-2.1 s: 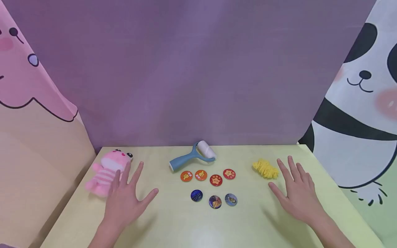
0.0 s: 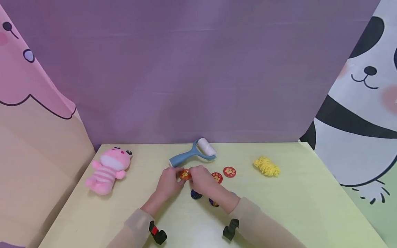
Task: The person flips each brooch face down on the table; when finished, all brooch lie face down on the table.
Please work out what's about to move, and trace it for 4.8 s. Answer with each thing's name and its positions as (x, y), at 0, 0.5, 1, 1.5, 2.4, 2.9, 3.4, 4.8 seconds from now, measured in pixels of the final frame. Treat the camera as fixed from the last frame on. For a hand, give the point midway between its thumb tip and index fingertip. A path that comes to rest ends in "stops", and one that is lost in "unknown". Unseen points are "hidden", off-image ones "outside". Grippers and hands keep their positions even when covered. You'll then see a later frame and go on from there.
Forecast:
left hand: (194, 173) (192, 172) (194, 164) (195, 168) (194, 174) (192, 177) (191, 178) (190, 179)
right hand: (197, 176) (198, 171) (200, 165) (199, 165) (196, 175) (195, 177) stops

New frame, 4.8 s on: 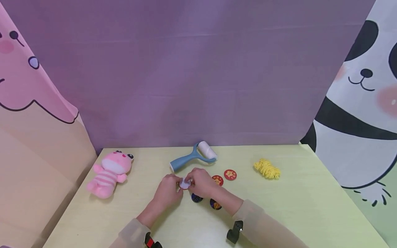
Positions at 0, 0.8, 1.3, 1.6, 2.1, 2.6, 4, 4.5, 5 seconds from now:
orange brooch with white back: (201, 177) (201, 177) (203, 176) (203, 176) (203, 175) (201, 175) (200, 162) stops
left hand: (191, 183) (204, 173) (208, 174) (208, 175) (209, 174) (206, 173) (205, 159) (207, 160) (207, 163)
right hand: (195, 182) (213, 172) (213, 175) (213, 175) (213, 175) (210, 174) (211, 162) stops

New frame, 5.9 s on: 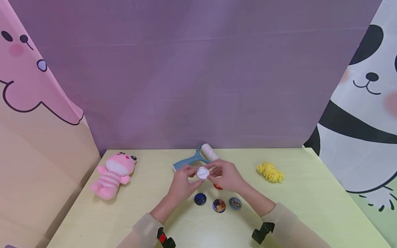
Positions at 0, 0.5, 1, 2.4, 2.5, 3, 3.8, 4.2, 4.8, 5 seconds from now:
red brooch with gold star: (218, 186) (218, 186) (218, 186) (218, 186) (218, 186) (219, 183) (219, 186) (218, 187) (219, 178) (220, 172)
left hand: (209, 172) (209, 175) (210, 178) (217, 175) (219, 175) (224, 181) (225, 182) (224, 186) (224, 175) (223, 169)
right hand: (213, 171) (212, 175) (211, 178) (219, 170) (222, 170) (230, 182) (229, 184) (228, 186) (229, 179) (230, 173)

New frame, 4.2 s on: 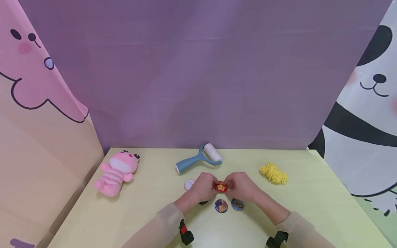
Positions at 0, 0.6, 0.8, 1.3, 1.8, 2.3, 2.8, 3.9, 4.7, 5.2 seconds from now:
red brooch with gold star: (221, 187) (221, 178) (223, 172) (225, 171) (225, 170) (224, 171) (224, 172) (223, 181) (222, 186) (222, 186)
left hand: (226, 186) (227, 175) (226, 170) (227, 168) (229, 169) (229, 169) (229, 170) (228, 180) (227, 185) (227, 187)
right hand: (231, 187) (232, 179) (233, 174) (236, 170) (236, 168) (235, 167) (233, 169) (230, 180) (229, 185) (230, 185)

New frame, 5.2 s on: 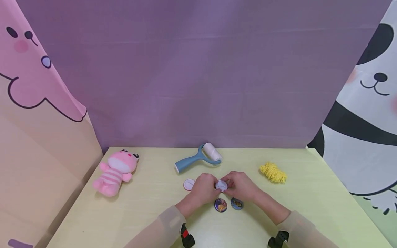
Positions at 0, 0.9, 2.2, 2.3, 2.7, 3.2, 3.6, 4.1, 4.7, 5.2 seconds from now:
red brooch with gold star: (235, 178) (235, 178) (235, 178) (235, 177) (236, 176) (237, 168) (237, 163) (239, 163) (238, 166) (238, 170)
left hand: (226, 186) (234, 176) (239, 176) (239, 176) (241, 174) (240, 166) (239, 160) (239, 160) (240, 163) (242, 169)
right hand: (229, 184) (239, 172) (244, 178) (245, 178) (245, 176) (246, 171) (247, 165) (250, 162) (247, 164) (248, 166)

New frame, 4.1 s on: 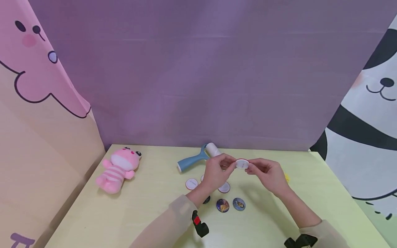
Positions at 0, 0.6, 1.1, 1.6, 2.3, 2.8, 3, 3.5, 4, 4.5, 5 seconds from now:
red brooch with gold star: (242, 164) (241, 167) (241, 171) (240, 175) (241, 179) stops
left hand: (243, 161) (243, 164) (244, 170) (245, 174) (246, 179) (244, 180) (244, 181) (235, 176) (207, 187) (206, 195) (209, 193)
right hand: (253, 164) (251, 165) (250, 167) (250, 172) (250, 179) (249, 181) (248, 181) (250, 182) (227, 187) (220, 192) (218, 194)

